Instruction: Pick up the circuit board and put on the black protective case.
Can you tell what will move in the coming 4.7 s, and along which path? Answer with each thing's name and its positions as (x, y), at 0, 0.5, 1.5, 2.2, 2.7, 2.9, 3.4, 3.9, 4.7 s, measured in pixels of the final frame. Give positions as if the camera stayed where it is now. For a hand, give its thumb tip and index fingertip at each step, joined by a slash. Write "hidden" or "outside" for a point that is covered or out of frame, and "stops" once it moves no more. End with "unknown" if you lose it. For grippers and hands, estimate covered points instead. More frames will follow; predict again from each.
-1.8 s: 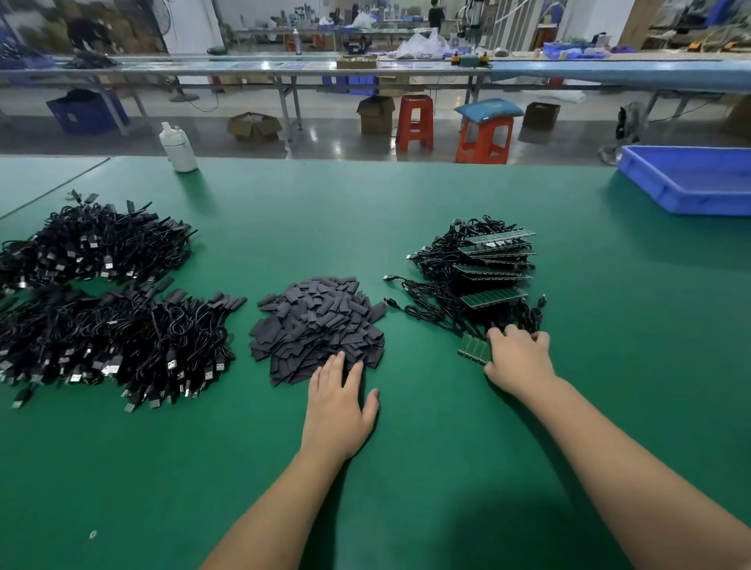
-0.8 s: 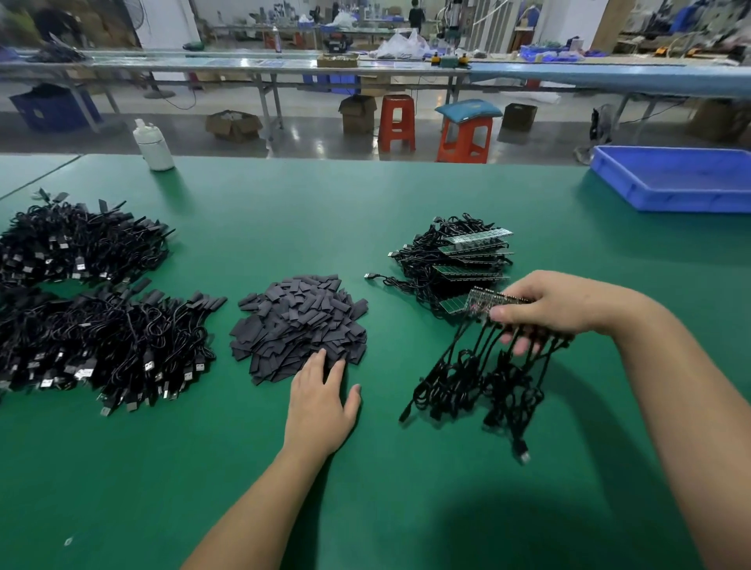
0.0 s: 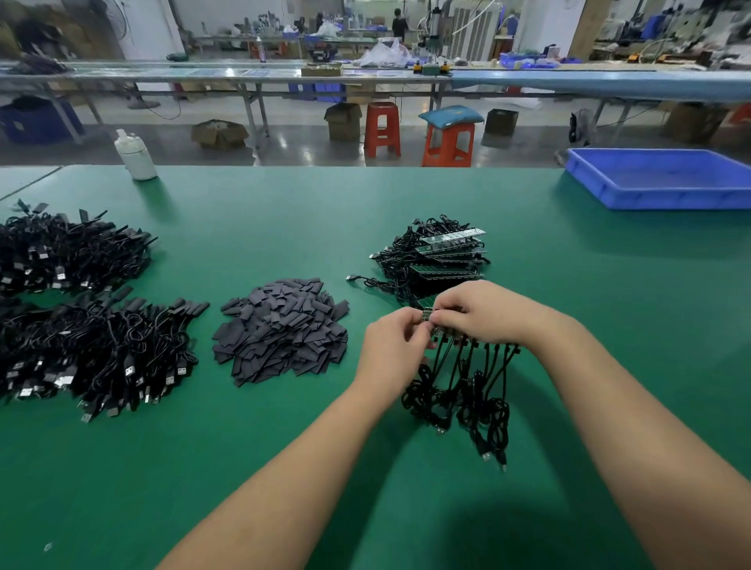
circuit board strip with black USB cables: (467, 378) (462, 385) (469, 354) (476, 367) (482, 362) (491, 382) (472, 388) stops
small circuit board with USB cable: hidden hidden (422, 351) (415, 338) (379, 357) (377, 363) (379, 365) (390, 425) (415, 450)
left hand: (425, 323)/(430, 331) (416, 314)/(419, 323) (411, 308)/(418, 314) (389, 299)/(397, 305) (380, 329)/(386, 337) (377, 322)/(381, 331) (380, 324)/(378, 333) (327, 352)/(324, 346) (240, 366)/(232, 352)
right hand: (429, 313)/(444, 329) (423, 305)/(438, 328) (448, 287)/(446, 302) (443, 283)/(453, 304) (464, 270)/(478, 289) (424, 310)/(451, 318) (394, 328)/(387, 337) (355, 368)/(349, 378) (366, 393)/(360, 405)

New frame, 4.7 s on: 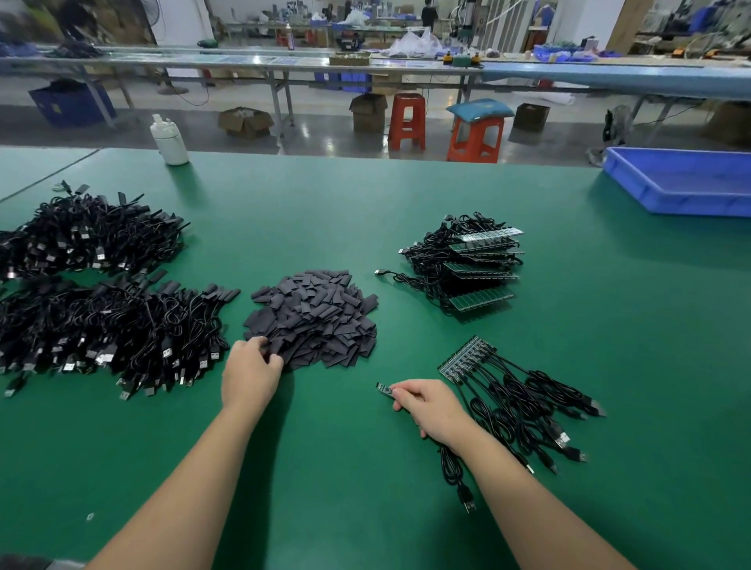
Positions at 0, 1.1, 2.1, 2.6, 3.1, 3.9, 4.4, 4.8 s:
black protective sleeve: (265, 349) (360, 399) (369, 406) (370, 404) (379, 407) (390, 404) (397, 405) (396, 395)
left hand: (272, 354)/(263, 340) (365, 406)/(368, 391) (368, 413)/(373, 394) (370, 408)/(373, 393) (380, 408)/(379, 403) (392, 402)/(398, 392) (394, 404)/(404, 391) (371, 401)/(384, 387)
right hand: (397, 390)/(390, 401) (393, 397)/(385, 398) (391, 401)/(384, 406) (391, 400)/(384, 405) (391, 400)/(386, 408) (404, 405)/(391, 389) (406, 403)/(385, 392) (398, 393)/(388, 395)

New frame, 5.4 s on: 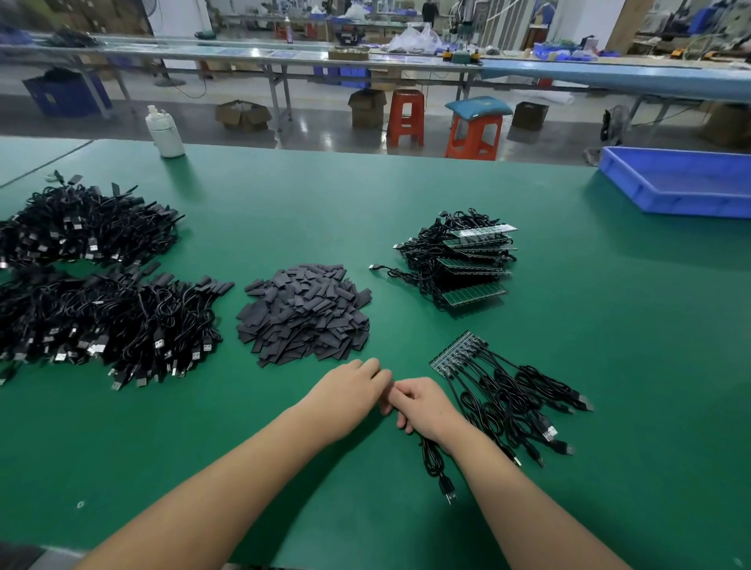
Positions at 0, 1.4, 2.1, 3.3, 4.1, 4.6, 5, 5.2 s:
circuit board strip with black USB cables: (499, 388) (486, 411) (467, 393) (458, 400) (470, 385) stops
small circuit board with USB cable: (428, 448) (178, 330) (172, 323) hidden hidden hidden hidden hidden
black protective sleeve: (386, 391) hidden (187, 276) hidden hidden hidden hidden hidden
small circuit board with USB cable: hidden hidden (426, 406) (389, 403) (391, 432) (406, 446) stops
black protective sleeve: hidden hidden hidden hidden hidden (266, 347) (317, 381) (321, 391)
left hand: (362, 393)/(386, 373) (179, 324)/(159, 327) (423, 351)/(417, 340) (368, 341)/(352, 359) (323, 342)/(326, 346) (267, 349)/(267, 348) (307, 377)/(302, 388) (320, 383)/(313, 388)
right hand: (386, 388)/(385, 411) (439, 371)/(433, 341) (416, 331)/(416, 336) (433, 336)/(429, 311) (353, 371)/(345, 380) (368, 390)/(357, 385) stops

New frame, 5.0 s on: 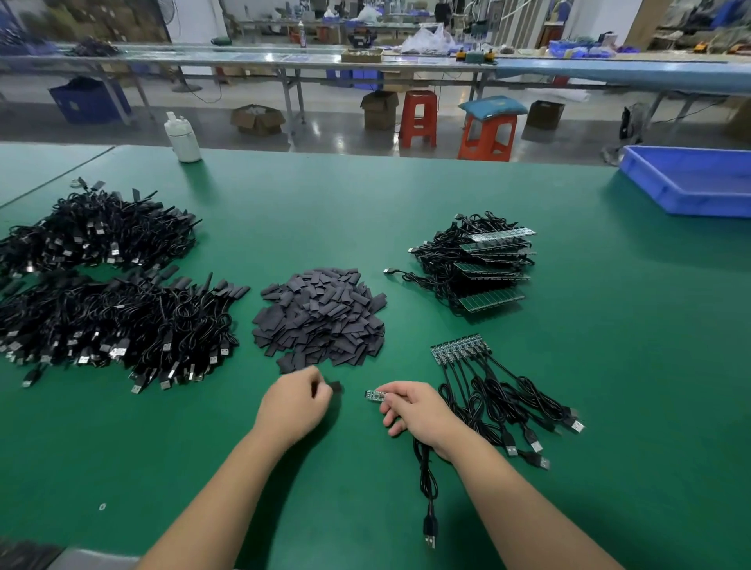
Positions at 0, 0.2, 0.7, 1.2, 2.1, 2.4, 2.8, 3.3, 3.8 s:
black protective sleeve: (333, 387) (337, 397) (343, 406) (359, 397) (363, 396) (366, 397) (371, 401) stops
left hand: (323, 383)/(318, 394) (336, 389)/(329, 394) (337, 405)/(343, 398) (352, 396)/(361, 388) (359, 394)/(364, 383) (364, 396)/(372, 387) (370, 400)/(379, 390) stops

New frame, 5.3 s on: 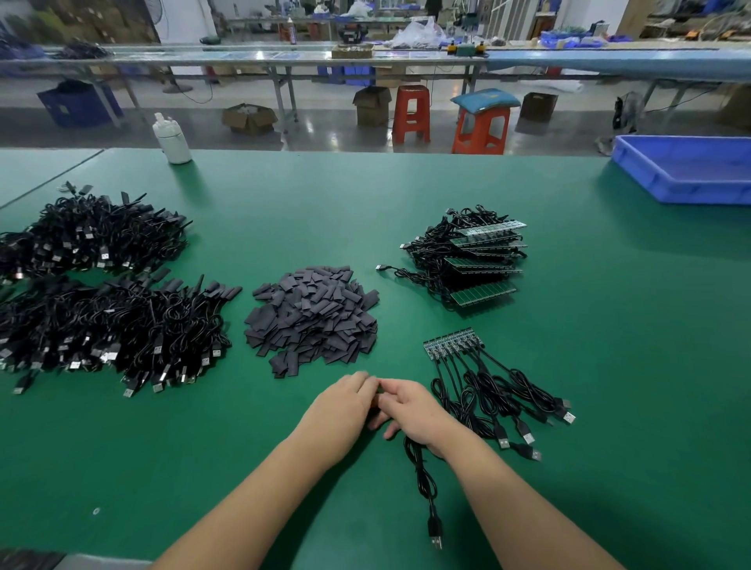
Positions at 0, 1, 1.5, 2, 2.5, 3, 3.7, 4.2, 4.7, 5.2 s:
circuit board strip with black USB cables: (481, 387) (467, 400) (480, 403) (450, 399) (459, 397) (478, 389) stops
small circuit board with USB cable: (417, 456) (190, 314) hidden hidden hidden hidden hidden hidden hidden hidden
black protective sleeve: (377, 397) (188, 248) hidden hidden hidden hidden hidden hidden hidden hidden
small circuit board with USB cable: hidden hidden (437, 408) (409, 399) (399, 400) (405, 393) (399, 432) (402, 438) stops
black protective sleeve: hidden hidden hidden hidden hidden hidden hidden (275, 358) (328, 375) (336, 397)
left hand: (362, 404)/(378, 377) (185, 299)/(182, 294) (210, 297)/(211, 289) (419, 338)/(410, 352) (403, 330)/(397, 351) (385, 323)/(389, 324) (353, 356)/(357, 360) (279, 363)/(268, 357) (326, 380)/(334, 375) (331, 397)/(342, 390)
right hand: (378, 398)/(361, 390) (446, 351)/(449, 329) (440, 335)/(443, 339) (424, 315)/(422, 323) (441, 313)/(441, 315) (409, 329)/(388, 347) (370, 375)/(361, 377) (371, 390)/(363, 384) (362, 398)/(360, 395) (364, 398)/(362, 396)

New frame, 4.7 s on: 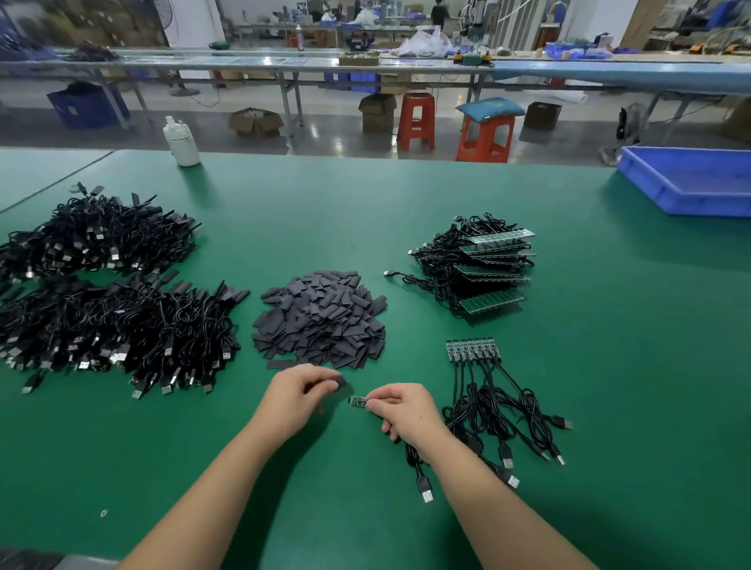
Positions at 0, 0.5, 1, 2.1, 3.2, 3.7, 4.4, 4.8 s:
black protective sleeve: (338, 381) (345, 402) (342, 402) (344, 401) (362, 403) (364, 405) (366, 398) (369, 405)
left hand: (335, 385)/(343, 380) (340, 403)/(350, 395) (345, 404)/(344, 388) (346, 411)/(349, 393) (365, 405)/(367, 400) (366, 403)/(367, 395) (365, 397)/(366, 392) (358, 409)/(364, 399)

